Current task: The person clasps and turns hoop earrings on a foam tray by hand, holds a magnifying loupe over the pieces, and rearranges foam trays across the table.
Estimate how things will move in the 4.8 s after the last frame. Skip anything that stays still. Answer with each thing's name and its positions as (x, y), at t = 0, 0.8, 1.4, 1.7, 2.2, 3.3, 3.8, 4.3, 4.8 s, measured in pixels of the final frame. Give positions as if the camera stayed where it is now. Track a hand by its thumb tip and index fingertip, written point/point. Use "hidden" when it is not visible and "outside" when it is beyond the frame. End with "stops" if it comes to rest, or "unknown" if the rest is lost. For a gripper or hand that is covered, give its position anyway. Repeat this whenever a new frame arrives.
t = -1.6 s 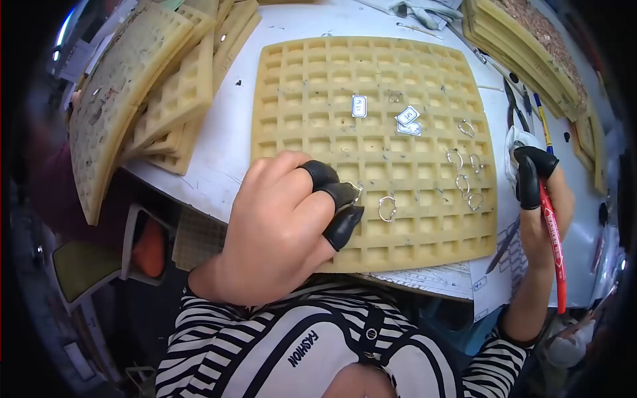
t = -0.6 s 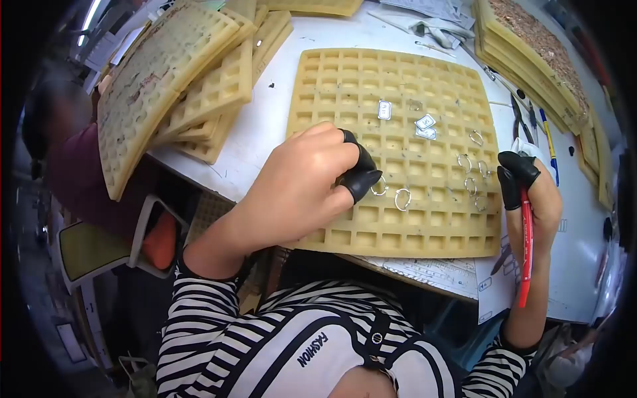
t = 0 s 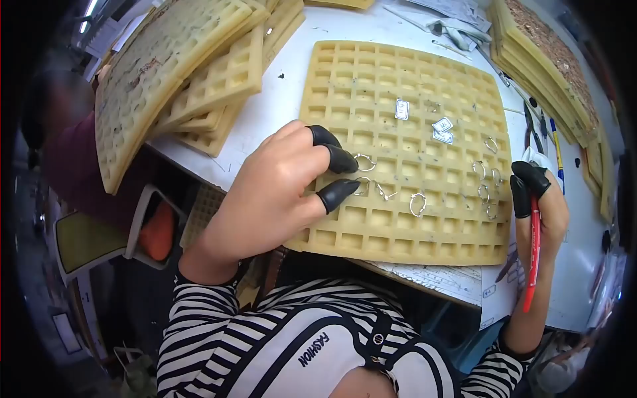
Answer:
red marker pen: (535, 251) (533, 253) (531, 253) (530, 253) (531, 251) (533, 243) (527, 245) (527, 252) (513, 256)
silver hoop earring: (361, 186) (357, 185) (355, 198) (354, 197) (358, 184) stops
silver hoop earring: (433, 106) (433, 106) (433, 106) (433, 106) (433, 106) (433, 106) (433, 106) (464, 144) (477, 181)
left hand: (335, 188)/(342, 170) (327, 207)/(341, 195) (314, 228)/(319, 224) (299, 225)/(300, 223) (323, 169)/(333, 152) (409, 99)/(414, 90) (406, 105)/(407, 96) (450, 139)/(450, 135) (468, 177)/(468, 171)
right hand: (516, 183)/(522, 167) (513, 185)/(519, 168) (510, 186)/(515, 170) (509, 187)/(515, 170) (509, 186)/(515, 168) (516, 183)/(526, 165) (510, 192)/(521, 171) (498, 195)/(510, 171) (479, 199)/(496, 173)

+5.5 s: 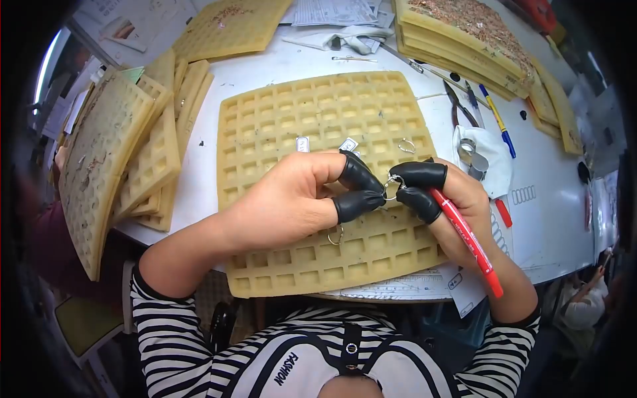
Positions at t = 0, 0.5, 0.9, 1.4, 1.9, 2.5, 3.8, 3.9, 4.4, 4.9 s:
red marker pen: (468, 240) (470, 236) (471, 236) (485, 215) (497, 208) (464, 174) (452, 204) stops
yellow foam tray: (557, 106) (557, 106) (557, 106) (557, 106) (557, 106) (557, 106) (560, 109) (559, 107) (572, 110) (599, 177)
silver hoop earring: (392, 188) (392, 190) (391, 191) (306, 142) (286, 159) (282, 151) stops
left hand: (367, 210)/(373, 195) (368, 212)/(377, 199) (370, 214)/(377, 198) (272, 151)/(282, 150) (232, 159)/(246, 151) (265, 130)/(275, 120) (246, 79)/(251, 67) (248, 75)/(251, 64) (253, 78)/(256, 67) (284, 105)/(290, 95)
right hand: (403, 200)/(398, 177) (401, 196)/(392, 175) (399, 199)/(394, 177) (432, 166)/(421, 147) (457, 143)/(447, 120) (467, 149)/(471, 149) (579, 153)/(575, 151) (578, 148)/(575, 147) (583, 145)/(585, 138) (598, 239)/(601, 226)

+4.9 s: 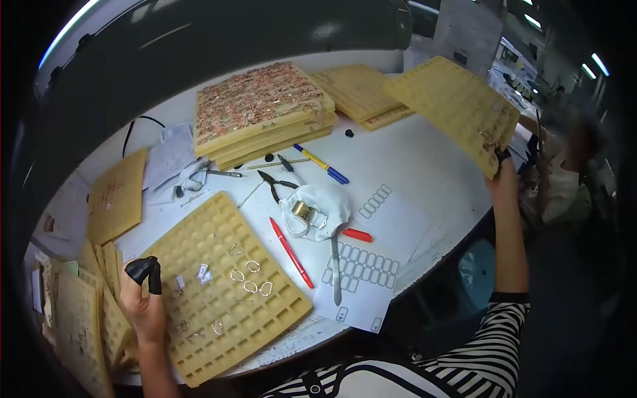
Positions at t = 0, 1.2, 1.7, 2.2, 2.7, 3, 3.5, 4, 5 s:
yellow foam tray: (458, 107) (433, 160) stops
left hand: (155, 271)/(153, 265) (151, 272)/(147, 262) (152, 272)/(148, 264) (152, 273)/(148, 265) (140, 368)/(124, 359) (142, 373)/(126, 362) (144, 370)/(130, 357) stops
right hand: (497, 152)/(493, 138) (269, 262)/(263, 257) (254, 246)/(249, 242) (257, 255)/(253, 250) (354, 142)/(351, 136) (370, 77)/(369, 72) (338, 69)/(336, 69) (343, 71)/(341, 70) (344, 76)/(338, 76)

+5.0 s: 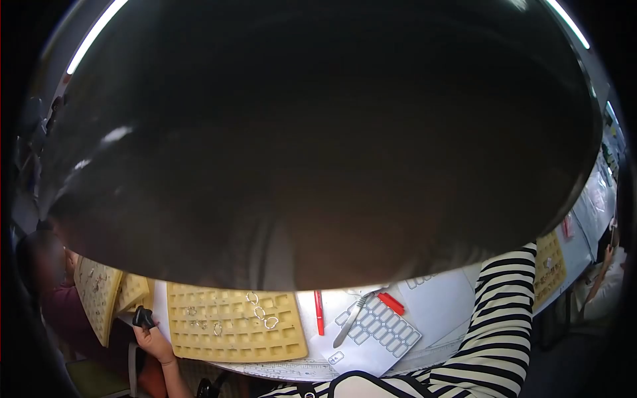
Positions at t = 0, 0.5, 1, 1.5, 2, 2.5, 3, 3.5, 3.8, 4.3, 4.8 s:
right hand: (445, 102)/(438, 100) (449, 109)/(441, 106) (423, 96)/(412, 83) (262, 292)/(256, 286) (262, 300)/(266, 295) (279, 319)/(276, 311) (462, 144)/(465, 135) (474, 128)/(473, 126) (468, 127)/(465, 124) (473, 132)/(472, 127) (447, 146)/(438, 126)

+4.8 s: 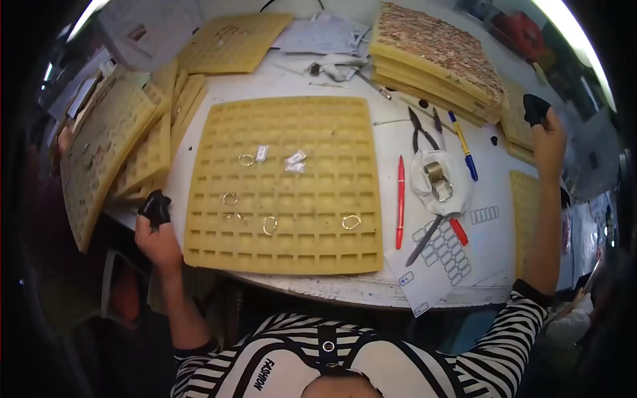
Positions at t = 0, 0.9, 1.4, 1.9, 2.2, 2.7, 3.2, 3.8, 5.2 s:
silver hoop earring: (270, 225) (270, 225) (270, 225) (270, 225) (270, 225) (270, 225) (270, 225) (270, 225) (308, 173)
silver hoop earring: (246, 159) (246, 159) (246, 159) (246, 159) (246, 159) (246, 159) (246, 159) hidden (307, 178)
silver hoop earring: (351, 222) (416, 158) hidden hidden hidden hidden hidden hidden hidden
right hand: (530, 122)/(527, 105) (439, 181)/(444, 174) unknown

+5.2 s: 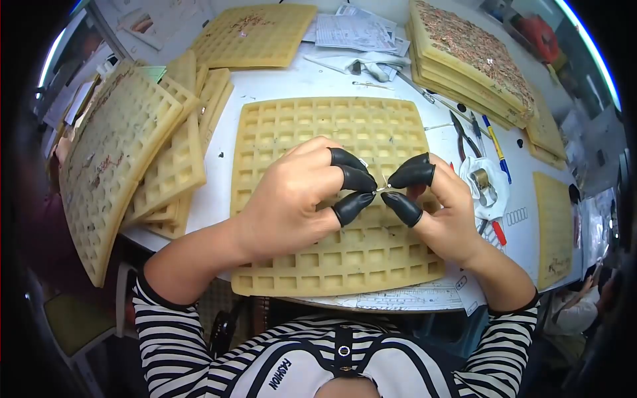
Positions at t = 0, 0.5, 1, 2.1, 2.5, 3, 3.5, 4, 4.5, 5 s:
silver hoop earring: (385, 188) (382, 195) (382, 196) (381, 188) (383, 188) (384, 187) (384, 192) (383, 196) (366, 215) (354, 230)
left hand: (352, 200)/(362, 186) (354, 204)/(364, 182) (350, 202)/(360, 187) (348, 209)/(357, 191) (356, 210)/(363, 175) (360, 208)/(369, 175) (349, 197)/(362, 184) (356, 202)/(364, 190) (307, 204)/(316, 183) (273, 227)/(278, 218)
right hand: (393, 199)/(397, 186) (394, 205)/(395, 191) (392, 205)/(395, 192) (393, 202)/(384, 189) (393, 198)/(385, 189) (396, 198)/(385, 186) (396, 206)/(389, 188) (394, 210)/(387, 192) (380, 222)/(378, 209) (391, 256)/(366, 237)

